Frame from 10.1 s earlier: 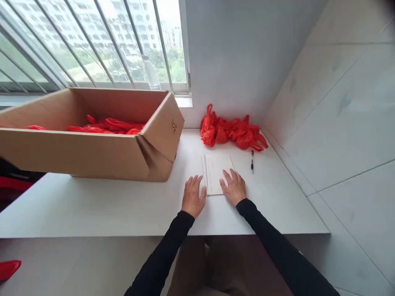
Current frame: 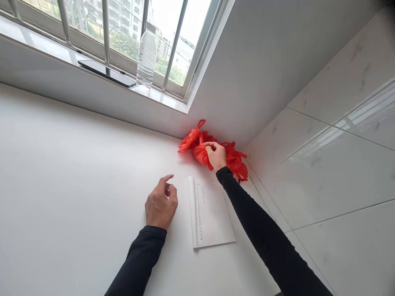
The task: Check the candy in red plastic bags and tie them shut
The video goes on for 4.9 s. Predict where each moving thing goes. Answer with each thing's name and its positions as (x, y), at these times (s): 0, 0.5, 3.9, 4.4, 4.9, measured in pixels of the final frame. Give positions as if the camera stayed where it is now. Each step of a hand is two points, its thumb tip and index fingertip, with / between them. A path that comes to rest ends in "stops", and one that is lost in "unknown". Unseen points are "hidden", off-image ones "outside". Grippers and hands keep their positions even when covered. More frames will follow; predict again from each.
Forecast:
red plastic candy bag: (202, 154) (205, 232) outside outside outside
left hand: (171, 187)/(173, 178) (192, 230)/(190, 206) unknown
right hand: (205, 147)/(204, 147) (245, 256)/(238, 257) outside outside outside

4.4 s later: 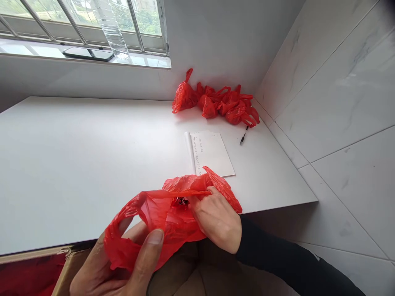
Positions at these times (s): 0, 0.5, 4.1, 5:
red plastic candy bag: (172, 215) (171, 213) (221, 237) (215, 210)
left hand: (161, 226)/(139, 207) (154, 226)/(130, 200) unknown
right hand: (200, 209)/(189, 206) (193, 212)/(174, 197) (252, 280)/(265, 288) (222, 189)/(208, 193)

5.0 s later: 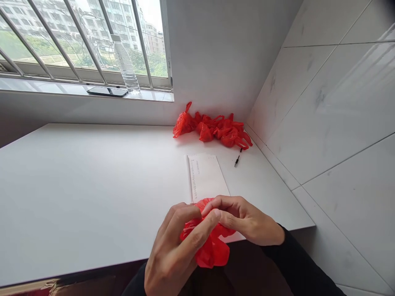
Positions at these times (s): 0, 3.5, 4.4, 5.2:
red plastic candy bag: (183, 123) (183, 123) (179, 211) (183, 223)
left hand: (204, 232)/(222, 216) (136, 183)/(125, 165) (152, 204)/(146, 186) (150, 225)/(145, 208)

